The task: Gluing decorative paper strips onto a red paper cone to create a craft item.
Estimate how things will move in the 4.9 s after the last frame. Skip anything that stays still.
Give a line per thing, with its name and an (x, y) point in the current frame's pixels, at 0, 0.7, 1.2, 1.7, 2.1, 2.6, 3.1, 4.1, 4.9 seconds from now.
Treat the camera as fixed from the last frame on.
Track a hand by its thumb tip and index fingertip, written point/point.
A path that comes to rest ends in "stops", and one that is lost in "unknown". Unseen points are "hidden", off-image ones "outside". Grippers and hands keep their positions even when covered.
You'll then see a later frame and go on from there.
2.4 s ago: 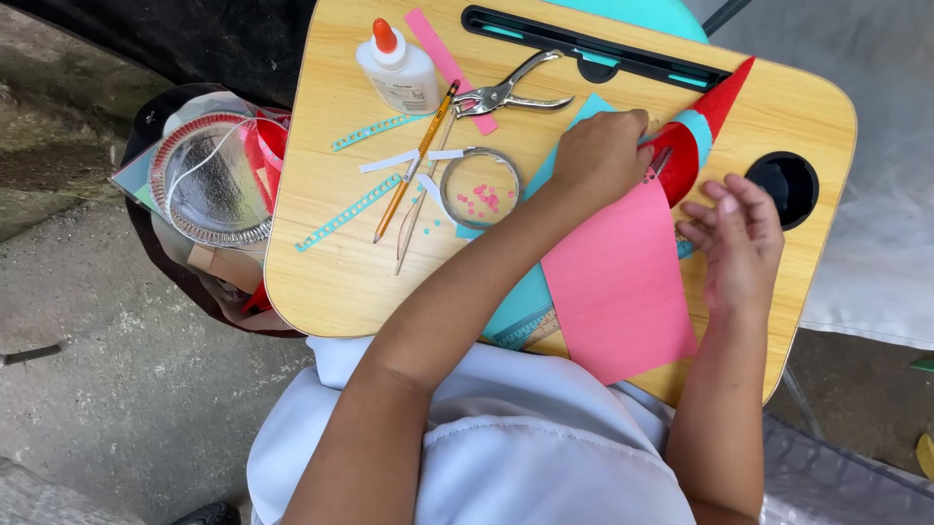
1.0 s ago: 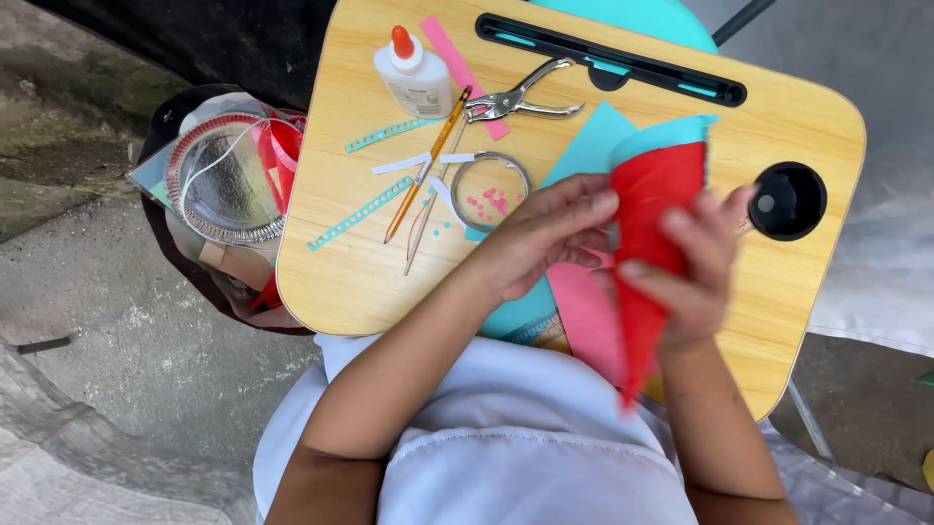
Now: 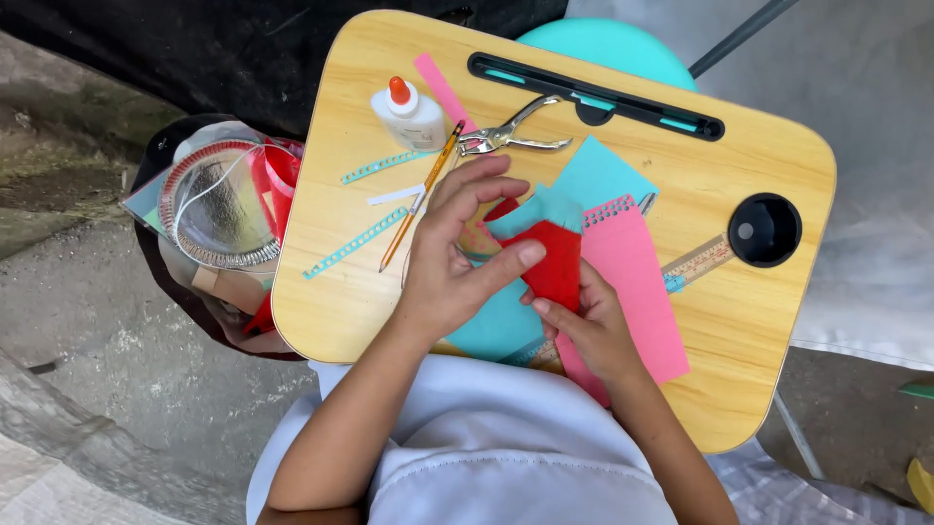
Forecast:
red paper cone with teal fringe: (550, 260) (562, 267) (531, 289) (556, 260) (550, 286) (576, 261) (575, 267) (577, 266) (556, 263)
left hand: (543, 251)/(522, 185) (513, 239)/(522, 231) (489, 254)/(496, 243) (534, 291)/(527, 254) (526, 300)/(530, 311) (457, 253)/(460, 231) (473, 269)/(486, 245) (500, 276)/(522, 253) (506, 282)/(529, 271)
right hand: (535, 305)/(535, 268) (551, 308)/(563, 264) (536, 345)/(524, 300) (547, 307)/(586, 247) (574, 357)/(522, 293) (538, 332)/(585, 253) (540, 336)/(606, 275) (538, 345)/(574, 262) (554, 339)/(524, 300)

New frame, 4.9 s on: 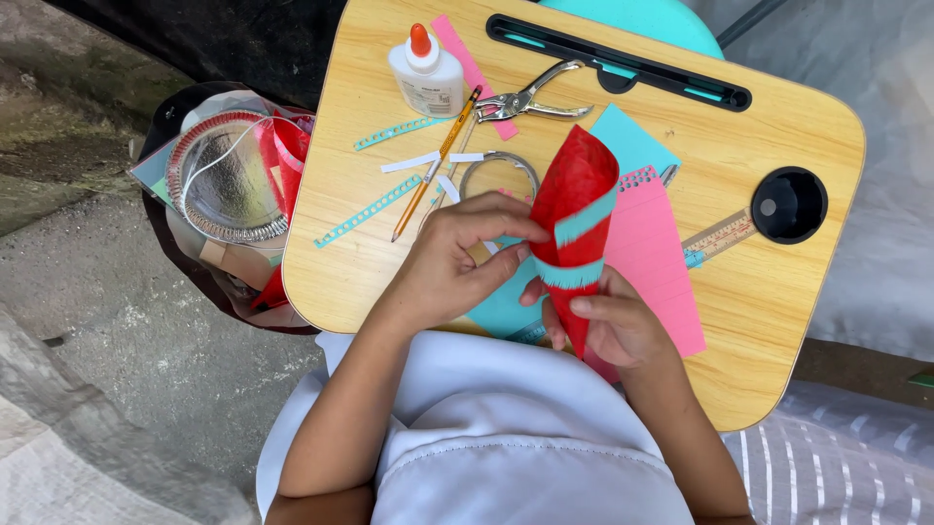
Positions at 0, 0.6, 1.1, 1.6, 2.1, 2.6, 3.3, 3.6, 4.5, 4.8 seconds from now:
red paper cone with teal fringe: (574, 233) (594, 198) (596, 208) (597, 208) (598, 212) (582, 218) (588, 222) (585, 220) (595, 218) (596, 219)
white glue bottle with orange tip: (428, 74) (428, 74) (427, 130) (383, 131) (363, 142) (367, 146) (417, 164) (404, 173) (476, 205) (475, 206)
left hand: (524, 248)/(550, 235) (359, 18)/(415, 23) (406, 81)/(426, 109) (408, 174)/(379, 118) (412, 165)/(372, 125) (400, 162)/(364, 132) (408, 170)/(427, 152) (434, 208)/(404, 161) (502, 228)/(464, 175) (500, 227)/(464, 178)
right hand: (572, 309)/(540, 270) (582, 245)/(580, 200) (614, 238)/(569, 235) (613, 241)/(570, 235) (609, 249)/(569, 240) (574, 261)/(556, 240) (571, 271)/(620, 205) (571, 271)/(633, 195) (565, 293)/(640, 212) (565, 289)/(638, 213)

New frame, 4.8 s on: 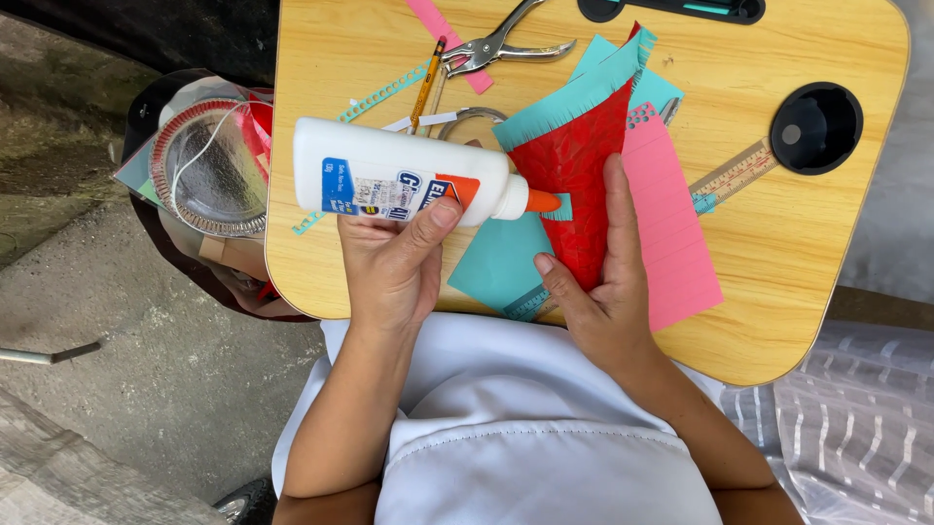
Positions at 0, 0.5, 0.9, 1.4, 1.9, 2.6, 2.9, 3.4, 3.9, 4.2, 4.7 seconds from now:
red paper cone with teal fringe: (574, 175) (572, 176) (571, 176) (572, 175) (557, 183) (558, 180) (557, 180) (556, 183) stops
white glue bottle with orange tip: (412, 178) (415, 182) (414, 183) (416, 180) (399, 177) (412, 177) (415, 176) (381, 161) (399, 169) (407, 171) (409, 171)
left hand: (460, 197)/(412, 145) (473, 200)/(427, 149) (477, 199)/(430, 147) (466, 198)/(421, 151) (444, 202)/(407, 158) (461, 195)/(414, 151) (464, 194)/(417, 150) (398, 176)/(390, 130) (444, 182)/(403, 144) (455, 190)/(409, 148) (455, 188)/(411, 147)
right hand: (547, 258)/(620, 163) (549, 257)/(621, 162) (548, 257)/(620, 162) (548, 258)/(624, 162) (541, 262)/(598, 156) (540, 260)/(600, 156) (541, 258)/(598, 155) (546, 254)/(593, 154) stops

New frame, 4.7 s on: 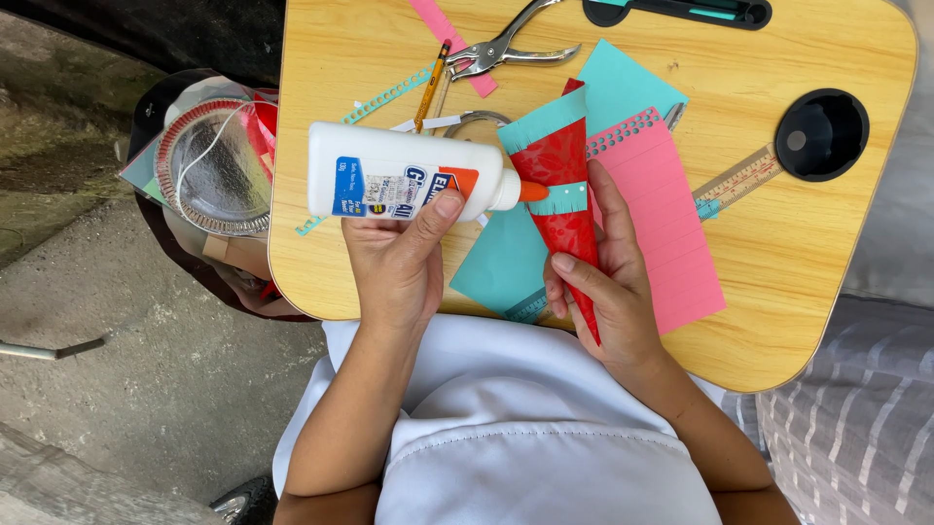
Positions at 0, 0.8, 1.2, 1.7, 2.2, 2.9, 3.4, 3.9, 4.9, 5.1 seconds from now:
white glue bottle with orange tip: (413, 176) (389, 169) (413, 179) (419, 180) (418, 180) (368, 170) (386, 176) (396, 178) (352, 164) (356, 164)
left hand: (459, 194)/(415, 152) (412, 181)/(394, 143) (457, 198)/(416, 154) (465, 197)/(423, 161) (464, 193)/(422, 156) (395, 181)/(383, 138) (436, 194)/(390, 151) (447, 195)/(397, 152) (364, 177)/(368, 131) (372, 177)/(372, 130)
right hand: (556, 259)/(592, 164) (570, 266)/(560, 191) (568, 253)/(559, 210) (565, 255)/(559, 209) (561, 254)/(558, 211) (551, 269)/(537, 224) stops

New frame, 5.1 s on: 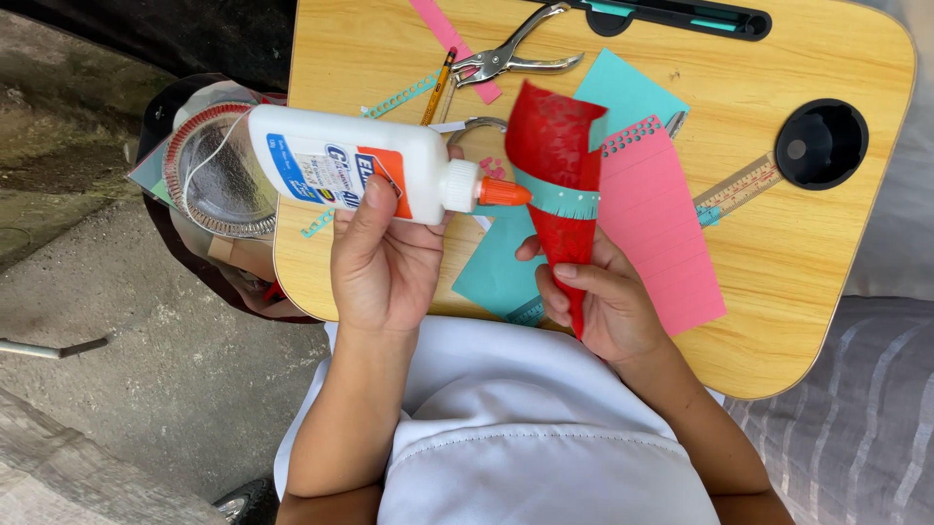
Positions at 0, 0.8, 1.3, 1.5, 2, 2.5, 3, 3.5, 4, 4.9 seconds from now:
red paper cone with teal fringe: (559, 197) (555, 199) (557, 200) (559, 199) (569, 183) (572, 194) (568, 195) (568, 195) (570, 195) (590, 154)
white glue bottle with orange tip: (365, 166) (396, 173) (399, 173) (402, 172) (362, 163) (375, 167) (404, 173) (407, 172) (403, 168) (295, 158)
left hand: (380, 179)/(380, 134) (443, 188)/(398, 149) (448, 188)/(404, 150) (447, 187)/(406, 150) (351, 178)/(389, 133) (407, 184)/(385, 141) (456, 188)/(407, 146) (456, 185)/(405, 146) (448, 183)/(403, 144) (313, 178)/(303, 115)
right hand: (556, 267)/(542, 230) (559, 265)/(540, 246) (558, 265)/(542, 244) (557, 266)/(541, 243) (552, 267)/(551, 237) (567, 264)/(537, 235) (561, 267)/(538, 242) (557, 265)/(545, 249) (553, 266)/(536, 246) (580, 234)/(568, 206)

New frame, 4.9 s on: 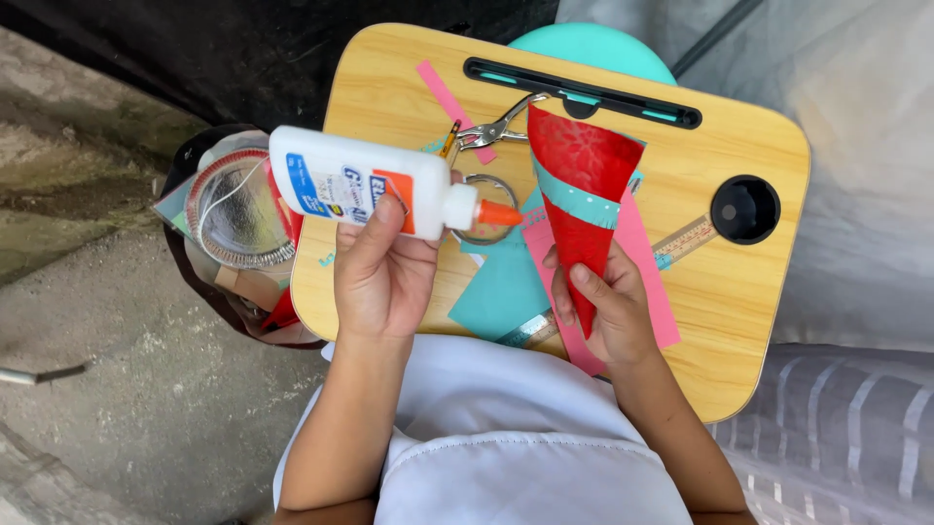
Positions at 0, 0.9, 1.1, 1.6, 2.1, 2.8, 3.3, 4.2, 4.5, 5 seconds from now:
red paper cone with teal fringe: (582, 204) (567, 213) (566, 213) (565, 212) (564, 213) (563, 207) (554, 206) (549, 207) stops
white glue bottle with orange tip: (376, 185) (416, 160) (414, 157) (413, 155) (384, 148) (368, 146) (379, 157) (387, 157) (386, 160) (345, 149)
left hand: (389, 200)/(385, 156) (471, 185)/(421, 133) (468, 180)/(417, 132) (463, 177)/(417, 132) (416, 167)/(392, 128) (390, 159)/(372, 121) (427, 171)/(381, 128) (437, 174)/(386, 132) (434, 174)/(385, 135) (372, 163)/(347, 126)
right hand: (572, 263)/(563, 242) (573, 275)/(554, 283) (570, 274)/(552, 280) (569, 274)/(550, 280) (561, 267)/(541, 257) (569, 258)/(556, 240) (553, 270)/(545, 260) (547, 271)/(540, 259) (548, 270)/(541, 263) (554, 273)/(542, 276)

